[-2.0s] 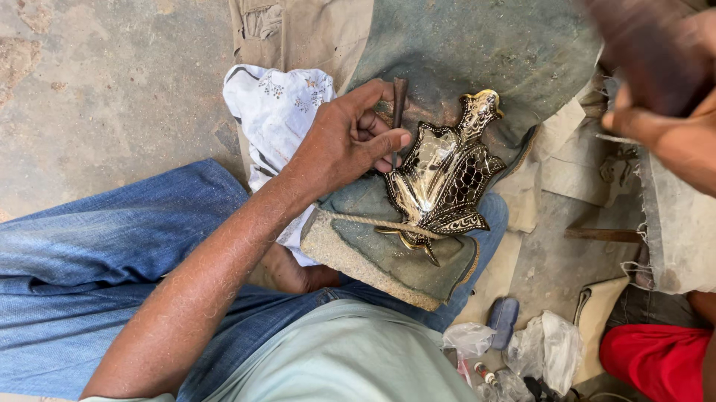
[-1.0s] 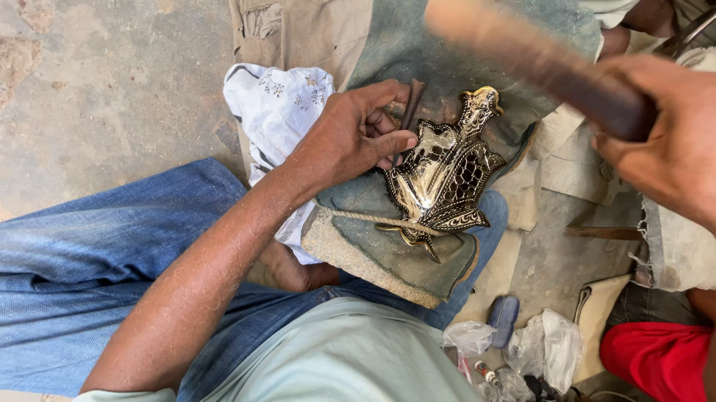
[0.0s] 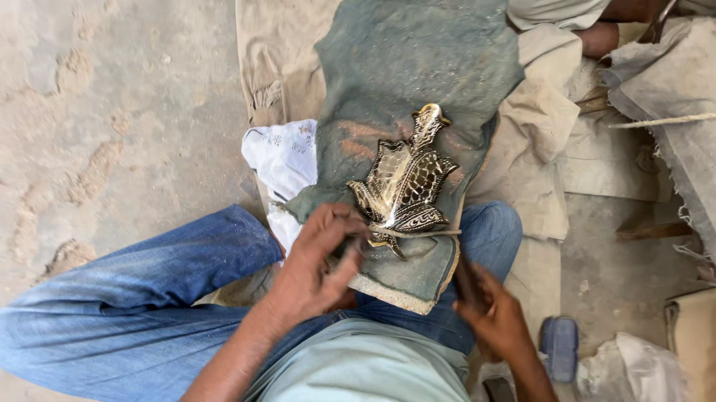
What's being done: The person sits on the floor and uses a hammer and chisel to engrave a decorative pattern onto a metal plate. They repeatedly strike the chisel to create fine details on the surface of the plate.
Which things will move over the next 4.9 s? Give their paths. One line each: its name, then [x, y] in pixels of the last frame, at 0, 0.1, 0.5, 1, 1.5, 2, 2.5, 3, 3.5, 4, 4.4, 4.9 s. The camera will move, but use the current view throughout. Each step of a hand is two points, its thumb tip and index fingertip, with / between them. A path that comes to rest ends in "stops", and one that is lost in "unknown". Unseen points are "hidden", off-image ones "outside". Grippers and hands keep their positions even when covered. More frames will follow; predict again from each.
wooden mallet stick: [468, 285] [452, 316] [419, 305] [419, 305] [419, 305] [419, 305] [419, 305] [419, 305] [478, 264] [518, 265] [519, 221] [552, 79]
small metal chisel: [345, 248] [360, 254] [371, 303] [376, 308] [382, 312] [387, 317] [432, 333] [436, 317] [348, 195] [375, 177] [359, 162] [359, 158]
engraved turtle-shaped metal plate: [405, 185] [405, 185] [409, 196] [424, 197] [397, 210] [416, 175] stops
work board covered with green cloth: [405, 140] [405, 140] [405, 140] [404, 160] [401, 173] [382, 142] [365, 148] [367, 147] [412, 141] stops
left hand: [355, 250]/[363, 230] [361, 277]/[378, 241] [366, 301]/[390, 264] [385, 295]/[402, 269] [375, 294]/[389, 261] [388, 339]/[398, 313] [407, 341]/[440, 319] [440, 339]/[434, 322] [365, 218]/[358, 203] [379, 200]/[375, 169] [373, 180]/[362, 151] [378, 175]/[359, 149]
right hand: [457, 300]/[472, 260] [450, 324]/[459, 283] [488, 241]/[492, 223] [428, 55]/[456, 38] [438, 83]/[456, 62] [426, 189]/[427, 180] [417, 188]/[419, 182] [416, 196]/[423, 176] [507, 236]/[562, 218] [480, 279]/[497, 258] [499, 242]/[503, 212] [541, 145]/[536, 120]

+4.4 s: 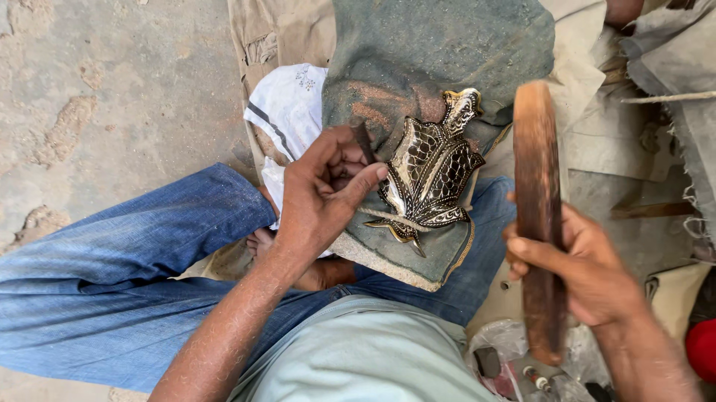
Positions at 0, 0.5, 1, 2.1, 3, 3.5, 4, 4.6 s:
wooden mallet stick: [539, 221] [613, 65] [455, 81] [508, 94] [527, 89] [563, 75] [700, 92] [522, 70]
small metal chisel: [367, 151] [367, 146] [381, 139] [395, 149] [399, 150] [403, 150] [397, 131] [400, 131]
left hand: [382, 173]/[371, 138] [388, 167]/[367, 136] [396, 171]/[375, 126] [399, 181]/[390, 132] [402, 182]/[401, 128] [404, 181]/[409, 129] [399, 164]/[396, 113] [403, 162]/[403, 109]
right hand: [516, 244]/[521, 210] [579, 140]/[578, 112] [570, 114]/[534, 70] [611, 147]/[577, 95] [603, 163]/[587, 106] [603, 159]/[591, 111] [627, 150]/[638, 132] [614, 143]/[596, 87]

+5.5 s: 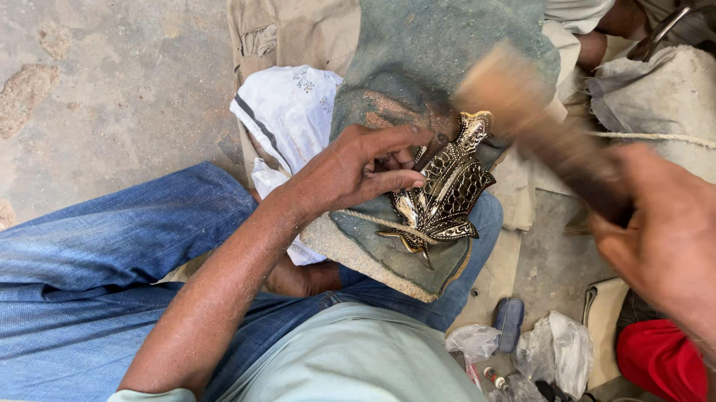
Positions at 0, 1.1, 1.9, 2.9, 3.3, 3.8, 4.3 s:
wooden mallet stick: [548, 136] [529, 169] [677, 112] [676, 136] [540, 70] [515, 90] [637, 76]
small metal chisel: [425, 156] [427, 163] [438, 157] [406, 127] [404, 129] [407, 131] [406, 135]
left hand: [421, 183]/[435, 134] [423, 184]/[440, 142] [426, 183]/[447, 140] [413, 155]/[411, 116] [410, 159]/[400, 136] [413, 165]/[404, 134] [410, 167]/[406, 133]
right hand: [589, 204]/[597, 159] [594, 212]/[609, 169] [593, 201]/[617, 179] [590, 189]/[618, 179] [576, 139]/[578, 97] [560, 129]/[555, 88] [581, 129]/[568, 109]

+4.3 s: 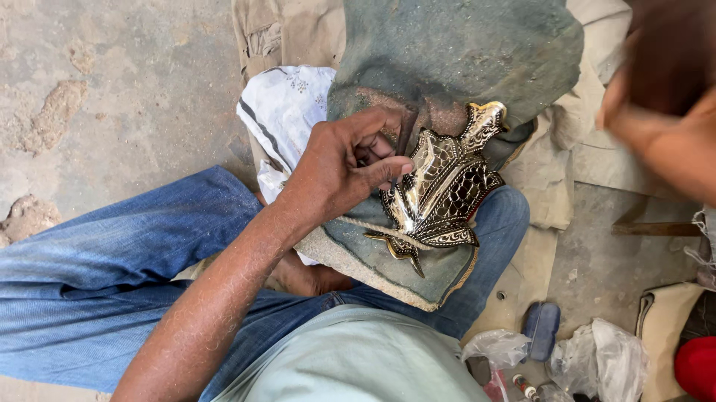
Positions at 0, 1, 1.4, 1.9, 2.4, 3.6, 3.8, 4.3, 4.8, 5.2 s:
wooden mallet stick: [669, 56] [654, 42] [660, 54] [704, 125] outside [478, 66] [460, 77] [463, 75] [492, 127] [495, 110]
small metal chisel: [404, 134] [396, 136] [403, 136] [425, 163] [424, 161] [377, 152] [377, 151] [380, 154] stops
left hand: [408, 167]/[405, 131] [405, 168]/[395, 137] [409, 171]/[407, 128] [420, 189]/[434, 145] [421, 188]/[431, 146] [398, 169]/[377, 150] [398, 168]/[379, 153] [400, 171]/[380, 148] stops
right hand: [603, 119]/[588, 97] [603, 113]/[584, 74] [606, 142]/[608, 111] [612, 194]/[631, 181] [642, 174]/[661, 174] [617, 111]/[559, 46] [600, 125]/[533, 51] [600, 139]/[541, 61] [605, 137]/[548, 56] [607, 133]/[550, 69]

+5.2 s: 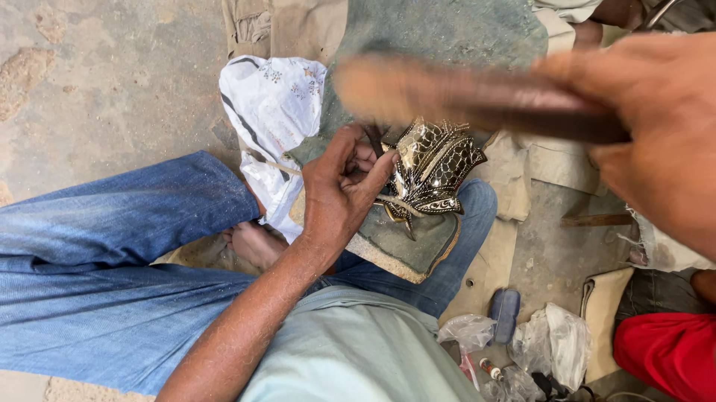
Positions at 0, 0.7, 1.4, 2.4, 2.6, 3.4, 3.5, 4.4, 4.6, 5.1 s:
wooden mallet stick: [481, 98] [482, 42] [583, 36] [581, 65] [488, 121] hidden hidden [364, 279] stops
small metal chisel: [375, 142] [365, 137] [365, 141] [374, 149] [334, 157] [287, 181] [289, 183] [292, 188] [290, 181] [258, 198]
engraved turtle-shaped metal plate: [434, 163] [434, 163] [434, 163] [434, 163] [434, 163] [426, 188] [426, 191] [427, 188] [433, 181] [414, 176]
work board covered with green cloth: [416, 128] [416, 128] [416, 128] [416, 128] [416, 128] [417, 153] [417, 158] [398, 145] [405, 115] [399, 116]
left hand: [391, 160]/[373, 137] [388, 154]/[368, 151] [389, 158]/[367, 156] [393, 166]/[374, 158] [360, 165]/[344, 155] [326, 204]/[325, 170] [324, 203]/[324, 171] [329, 210]/[318, 179] [329, 204]/[319, 167] [275, 182]/[278, 173]
right hand: [579, 118]/[530, 59] [553, 87]/[537, 34] [534, 128]/[503, 61] [524, 121]/[499, 53] [579, 172]/[577, 122] [390, 317]/[441, 275] [378, 310]/[435, 270] [401, 302]/[459, 252] [416, 295]/[464, 245] [447, 213]/[438, 189]

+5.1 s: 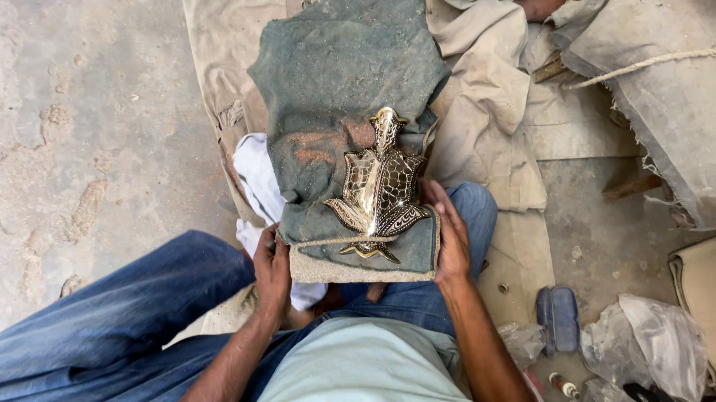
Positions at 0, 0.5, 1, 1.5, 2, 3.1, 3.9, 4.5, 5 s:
wooden mallet stick: [376, 293] [376, 293] [423, 275] [476, 254] [538, 231] [521, 52] [487, 111] [547, 103] [563, 95]
small metal chisel: [272, 246] [262, 243] [241, 260] [278, 195] [393, 136] [420, 125] [430, 128] stops
engraved turtle-shaped metal plate: [378, 190] [376, 190] [384, 203] stops
left hand: [279, 229]/[284, 219] [270, 232]/[280, 227] [237, 258]/[233, 249] [273, 215]/[283, 194] [401, 161]/[400, 139] [422, 154]/[422, 117] [428, 153]/[432, 119] [425, 158]/[429, 125] [426, 157]/[429, 126]
right hand: [441, 207]/[431, 186] [422, 208]/[398, 212] [440, 210]/[440, 191] [412, 217]/[418, 201] [490, 260]/[505, 235] [517, 142]/[505, 109] [523, 175]/[505, 142] [534, 188]/[530, 166] [531, 172]/[525, 145]

